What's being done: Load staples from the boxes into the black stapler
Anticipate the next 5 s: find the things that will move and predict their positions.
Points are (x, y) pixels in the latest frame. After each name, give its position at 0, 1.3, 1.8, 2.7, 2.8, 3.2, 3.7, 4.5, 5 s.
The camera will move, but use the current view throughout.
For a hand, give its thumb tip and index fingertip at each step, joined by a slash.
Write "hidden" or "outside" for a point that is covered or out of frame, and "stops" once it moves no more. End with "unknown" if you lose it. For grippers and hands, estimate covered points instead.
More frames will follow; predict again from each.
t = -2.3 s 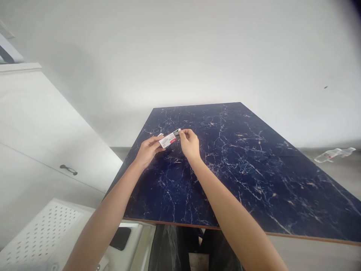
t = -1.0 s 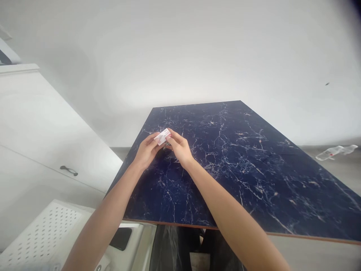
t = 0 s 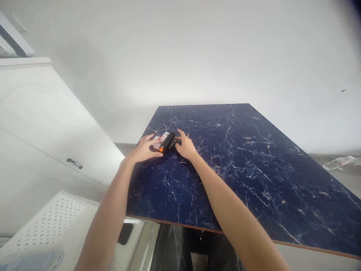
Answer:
black stapler with orange tip: (168, 143) (176, 150) (177, 152) (216, 160) (214, 157) (212, 157) stops
red and white staple box: (158, 143) (166, 149) (149, 149) (194, 132) (194, 132) (197, 131) (198, 150) stops
red and white staple box: hidden hidden (156, 158) (197, 162) (197, 158) (183, 197) stops
small white box with black picture: (165, 135) (165, 135) (175, 143) (245, 157) (246, 158) (242, 156) (240, 168) stops
left hand: (162, 154)/(161, 142) (168, 154)/(168, 151) (148, 148)/(146, 145) (204, 171)/(203, 159) (205, 166)/(203, 157) (200, 135)/(198, 127) (199, 154)/(200, 143) (195, 157)/(196, 154) (196, 157)/(195, 155)
right hand: (179, 145)/(177, 129) (185, 147)/(178, 137) (180, 133)/(179, 133) (219, 155)/(227, 157) (227, 152)/(236, 157) (233, 143)/(230, 150) (227, 165)/(224, 158) (219, 164)/(224, 163) (221, 163)/(223, 162)

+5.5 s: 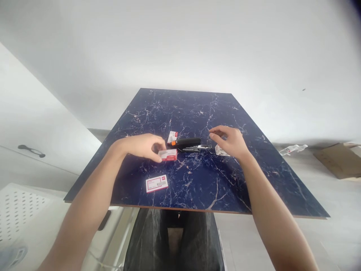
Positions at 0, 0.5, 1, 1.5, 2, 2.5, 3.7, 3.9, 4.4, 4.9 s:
red and white staple box: (173, 137) (173, 137) (176, 135) (202, 135) (202, 140) (192, 132) (196, 133) (196, 133) (202, 140) (201, 141)
red and white staple box: (168, 155) (183, 152) (186, 159) stops
silver strip of staples: hidden hidden hidden hidden hidden (205, 132) (216, 139) hidden hidden hidden
left hand: (160, 159)/(163, 152) (184, 146)/(188, 131) (176, 138)/(174, 138) (195, 131)/(195, 126) (195, 139)/(193, 134) (186, 131)/(182, 128) (188, 130)/(186, 130) (188, 131)/(187, 130) (192, 137)/(194, 135) (194, 138)/(196, 135)
right hand: (213, 135)/(210, 133) (191, 153)/(192, 129) (206, 135)/(203, 135) (204, 142)/(205, 123) (198, 145)/(201, 124) (206, 134)/(203, 131) (212, 130)/(205, 135) (214, 132)/(209, 136) (215, 140)/(200, 140) (211, 144)/(197, 143)

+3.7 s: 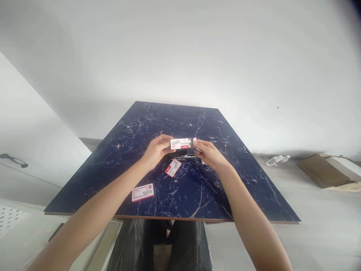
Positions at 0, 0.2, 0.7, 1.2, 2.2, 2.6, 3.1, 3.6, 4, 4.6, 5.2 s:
black stapler with orange tip: (180, 154) (180, 154) (180, 154) (180, 154) (180, 154) (174, 154) (169, 150) (169, 150) (168, 149) stops
red and white staple box: (180, 144) (180, 144) (184, 150) (183, 151) (160, 149) (161, 147) (161, 145) stops
silver strip of staples: (199, 150) hidden hidden hidden (195, 141) (197, 145) (190, 146) (186, 149) (185, 151) (185, 152) hidden
left hand: (173, 141)/(172, 141) (173, 142)/(172, 141) (176, 147)/(178, 146) (178, 148)/(180, 145) (160, 142)/(160, 145) (165, 159)/(166, 151) (162, 153)/(163, 147) (162, 152)/(164, 144) (161, 152)/(163, 144) (161, 153)/(163, 144) (159, 155)/(163, 144)
right hand: (194, 142)/(190, 146) (195, 143)/(192, 147) (195, 150)/(184, 150) (191, 154)/(181, 153) (195, 144)/(195, 139) (195, 140)/(194, 145) (192, 144)/(190, 147) (186, 152)/(183, 149) (185, 152)/(182, 151) (184, 153)/(182, 151) (194, 149)/(191, 147)

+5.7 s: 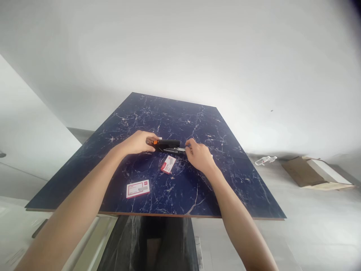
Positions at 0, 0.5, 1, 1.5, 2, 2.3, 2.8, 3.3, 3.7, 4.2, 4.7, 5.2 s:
black stapler with orange tip: (168, 145) (173, 144) (177, 149) stops
red and white staple box: (159, 139) (157, 139) (155, 139) (166, 152) hidden hidden hidden hidden hidden hidden hidden hidden
red and white staple box: (168, 164) (168, 164) (170, 171) (183, 161) (169, 158) (170, 157) (167, 162) (167, 162) (171, 164) (169, 163) (168, 163) hidden
red and white staple box: (138, 188) (138, 188) (138, 188) (138, 188) (138, 188) (138, 188) (139, 189) (169, 150) (172, 153) stops
small white box with black picture: (209, 159) (209, 159) (209, 159) (209, 159) (209, 159) (205, 158) (196, 164) (194, 160) (196, 159) (195, 159) (187, 162) (176, 131)
left hand: (156, 150)/(160, 140) (165, 155)/(167, 146) (161, 144)/(163, 138) (168, 161)/(174, 142) (163, 162)/(169, 136) (167, 167)/(176, 146) (134, 190)/(155, 168) (172, 164)/(173, 142) (172, 166)/(177, 140) (171, 167)/(174, 136) (172, 167)/(174, 137) (164, 141)/(167, 127)
right hand: (190, 148)/(187, 145) (181, 151)/(184, 143) (177, 164)/(182, 163) (185, 170)/(185, 161) (172, 164)/(169, 156) (206, 159)/(203, 149) (197, 170)/(195, 154) (195, 167)/(196, 153) (194, 166)/(196, 152) (193, 166)/(195, 154) (187, 170)/(188, 155) (176, 137)/(179, 126)

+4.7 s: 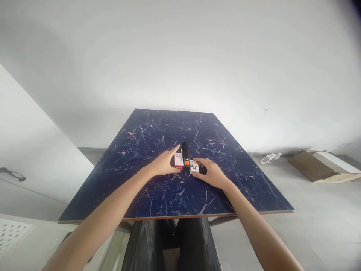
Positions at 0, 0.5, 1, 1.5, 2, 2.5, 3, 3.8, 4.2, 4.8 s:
black stapler with orange tip: (186, 156) (186, 156) (186, 156) (186, 154) (188, 154) (224, 146) (234, 142) (235, 147) stops
red and white staple box: (179, 160) (179, 159) (179, 159) (179, 160) (179, 160) (216, 151) (231, 150) stops
small white box with black picture: (194, 166) (181, 139) (178, 149) (178, 150) (179, 150) (213, 143) (224, 143) stops
left hand: (182, 172)/(180, 145) (172, 150)/(172, 137) (167, 154)/(175, 151) (174, 173)/(175, 151) (177, 171)/(178, 148) (214, 162)/(210, 138) (214, 162)/(212, 144) (179, 159)/(178, 146) (177, 158)/(177, 146) (176, 157)/(176, 146)
right hand: (195, 174)/(194, 160) (181, 145)/(183, 135) (194, 137)/(190, 143) (183, 151)/(188, 153) (183, 152)/(187, 152) (216, 143)/(218, 147) (233, 137)/(236, 134) (180, 159)/(179, 145) (179, 159)/(178, 144) (178, 160)/(177, 147)

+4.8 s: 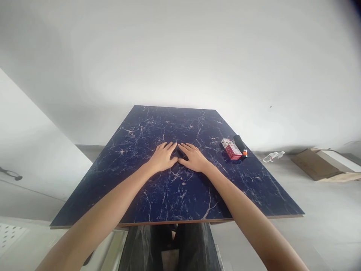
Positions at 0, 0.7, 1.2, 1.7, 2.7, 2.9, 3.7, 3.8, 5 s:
black stapler with orange tip: (240, 146) (240, 146) (240, 140) (226, 141) (138, 142) (139, 144) (141, 145) (142, 145) (145, 147)
red and white staple box: (235, 151) (235, 151) (232, 149) (221, 148) (126, 145) (127, 144) (128, 144) (128, 143) (132, 146)
small white box with black picture: (226, 143) (226, 143) (228, 142) (215, 141) (131, 137) stops
left hand: (177, 156)/(177, 144) (177, 156)/(178, 145) (172, 145)/(168, 130) unknown
right hand: (179, 159)/(178, 145) (179, 159)/(178, 145) (238, 139)/(242, 136) (227, 143)/(226, 144) (147, 143)/(142, 134) (148, 143)/(143, 136) (155, 137)/(153, 133) (161, 138)/(157, 134) (164, 136)/(164, 135)

